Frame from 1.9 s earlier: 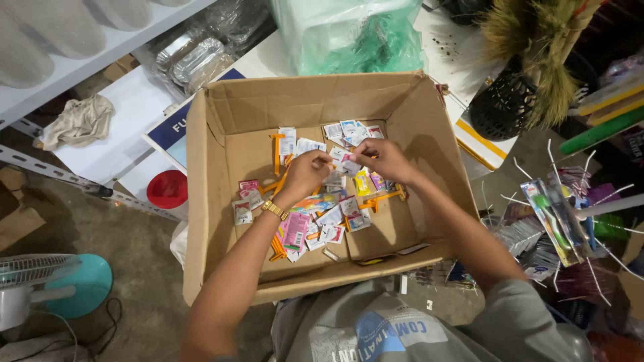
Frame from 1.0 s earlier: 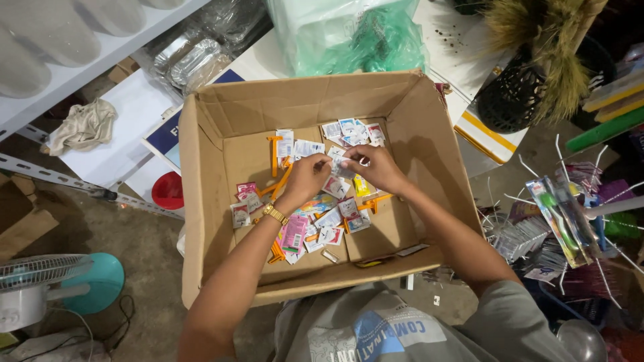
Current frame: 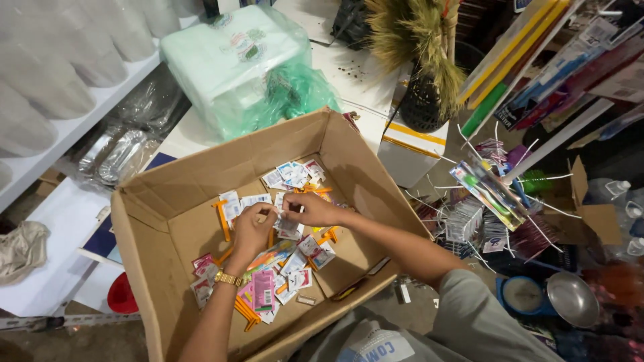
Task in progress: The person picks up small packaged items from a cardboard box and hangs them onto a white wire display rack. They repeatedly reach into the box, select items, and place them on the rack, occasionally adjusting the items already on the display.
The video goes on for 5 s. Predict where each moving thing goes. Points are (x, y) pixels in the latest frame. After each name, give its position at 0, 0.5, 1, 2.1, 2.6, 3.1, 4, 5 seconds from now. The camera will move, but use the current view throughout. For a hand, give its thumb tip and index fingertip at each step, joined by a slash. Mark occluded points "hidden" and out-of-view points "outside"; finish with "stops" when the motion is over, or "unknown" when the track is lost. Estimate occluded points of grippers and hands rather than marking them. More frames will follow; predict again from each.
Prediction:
small white sachet: (285, 208) (281, 213) (283, 209) (282, 214) (288, 224) (287, 200) (479, 248) (508, 255)
left hand: (275, 211)/(275, 209) (270, 209)/(270, 207) (274, 208)/(271, 208) (275, 209)/(271, 208) (282, 213)/(277, 213) (273, 202)/(271, 200) (470, 243)/(481, 234) (495, 260)/(511, 245)
right hand: (285, 216)/(288, 212) (289, 215)/(295, 213) (294, 210)/(298, 210) (288, 216)/(290, 212) (287, 218)/(287, 215) (301, 201)/(301, 198) (491, 258)/(489, 247) (518, 263)/(516, 253)

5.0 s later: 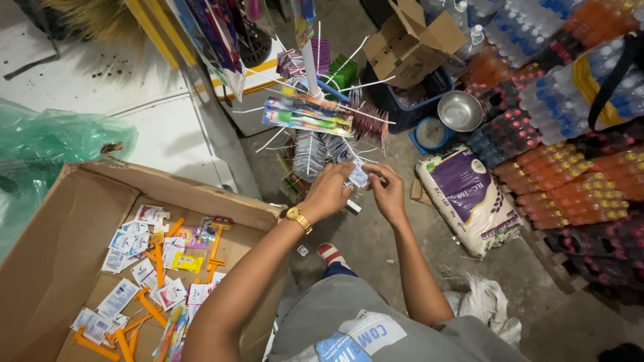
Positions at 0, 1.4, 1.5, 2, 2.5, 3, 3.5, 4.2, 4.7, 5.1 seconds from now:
left hand: (350, 189)/(353, 165) outside/(63, 348) outside/(66, 356) (107, 358)/(109, 351) (113, 349)/(113, 346) (75, 345)/(77, 352) (86, 355)/(78, 347) (102, 345)/(96, 340) (101, 350)/(101, 345) (106, 355)/(99, 348)
right hand: (371, 174)/(364, 167) (87, 307)/(68, 317) (84, 326)/(66, 337) (137, 291)/(124, 294) (151, 283)/(124, 282) (106, 335)/(105, 327) (94, 352)/(69, 343) (105, 342)/(98, 339) (119, 339)/(106, 335) (129, 335)/(114, 330)

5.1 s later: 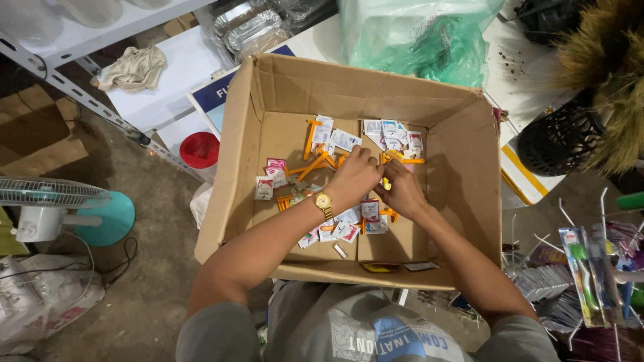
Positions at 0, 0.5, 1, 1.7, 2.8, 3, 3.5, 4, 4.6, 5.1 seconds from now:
small white sachet: hidden hidden hidden (373, 190) (372, 176) (381, 181) (447, 183) (585, 329) (567, 360) (571, 338)
left hand: (367, 179)/(370, 172) (366, 180)/(369, 174) (365, 181)/(368, 175) (366, 175)/(370, 172) (368, 164)/(364, 162) (383, 165)/(378, 160) (439, 177)/(436, 168) (588, 316)/(596, 313) (562, 355)/(586, 357) (555, 339)/(578, 332)
right hand: (376, 186)/(380, 175) (374, 188)/(380, 176) (374, 188)/(377, 177) (377, 184)/(378, 179) (377, 176)/(377, 167) (388, 176)/(389, 171) (456, 191)/(462, 187) (588, 336)/(598, 330) outside (564, 338)/(581, 337)

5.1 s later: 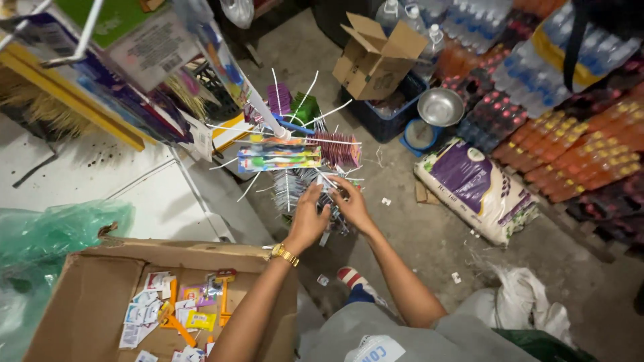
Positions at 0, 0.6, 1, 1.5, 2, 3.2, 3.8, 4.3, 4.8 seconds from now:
white printed sachet: (146, 357) (146, 357) (146, 357) (146, 357) (146, 357) (146, 357) outside outside outside
left hand: (327, 205)/(320, 185) (210, 299)/(205, 278) outside outside outside outside outside outside outside
right hand: (329, 191)/(329, 176) (258, 236)/(246, 234) outside (148, 356)/(144, 355) (173, 351)/(172, 352) outside outside outside outside

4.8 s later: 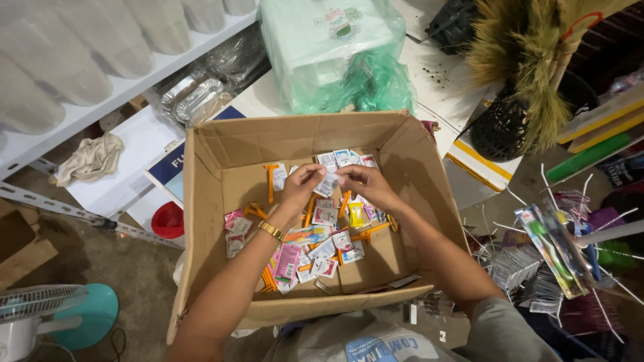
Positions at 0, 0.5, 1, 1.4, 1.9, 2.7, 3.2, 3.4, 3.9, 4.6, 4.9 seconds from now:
white sachet with blue print: hidden hidden hidden hidden (350, 168) (343, 192) (348, 180) (404, 173) (474, 238) (460, 235) (472, 255)
left hand: (322, 173)/(324, 169) (320, 175)/(321, 176) (310, 176)/(306, 179) (303, 211)/(298, 213) (303, 207)/(299, 210) (309, 210)/(305, 210) (322, 185)/(318, 184) (376, 188)/(383, 184) (450, 240)/(449, 238) (441, 224)/(441, 220) (454, 241)/(454, 238)
right hand: (341, 182)/(336, 176) (342, 182)/(344, 186) (360, 172)/(358, 168) (346, 201)/(350, 189) (354, 184)/(352, 164) (353, 194)/(349, 188) (358, 182)/(360, 182) (415, 178)/(412, 178) (471, 250)/(469, 249) (465, 256)/(468, 256) (454, 264)/(485, 256)

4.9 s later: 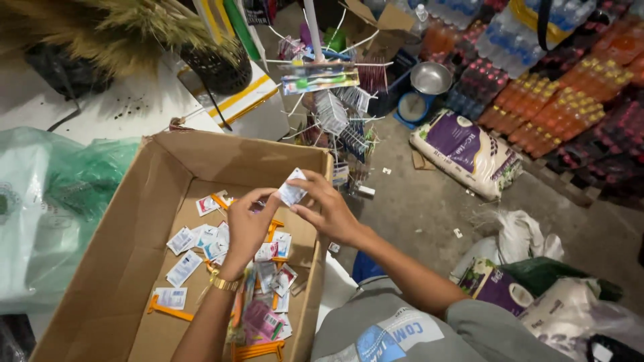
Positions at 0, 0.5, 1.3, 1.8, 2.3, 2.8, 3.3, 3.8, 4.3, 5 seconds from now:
white sachet with blue print: (293, 187) (317, 175) (352, 133) (349, 129) (345, 124) hidden hidden hidden hidden hidden
large open cardboard box: (206, 266) (206, 266) (206, 266) (206, 266) (206, 266) (206, 266) (197, 281) (213, 292) stops
left hand: (278, 196)/(277, 192) (296, 169)/(299, 167) (346, 133)/(347, 130) (344, 131)/(342, 130) (345, 134)/(340, 132) (333, 129)/(334, 123) (196, 248)/(200, 243) (164, 281)/(170, 274) (199, 274)/(200, 265) (192, 244)/(195, 246)
right hand: (295, 209)/(290, 182) (329, 194)/(325, 169) (358, 129)/(356, 128) (352, 126)/(350, 125) (347, 125)/(346, 124) (353, 104)/(355, 98) (324, 267)/(284, 268) (213, 283)/(206, 291) (215, 236)/(216, 234) (194, 228)/(200, 230)

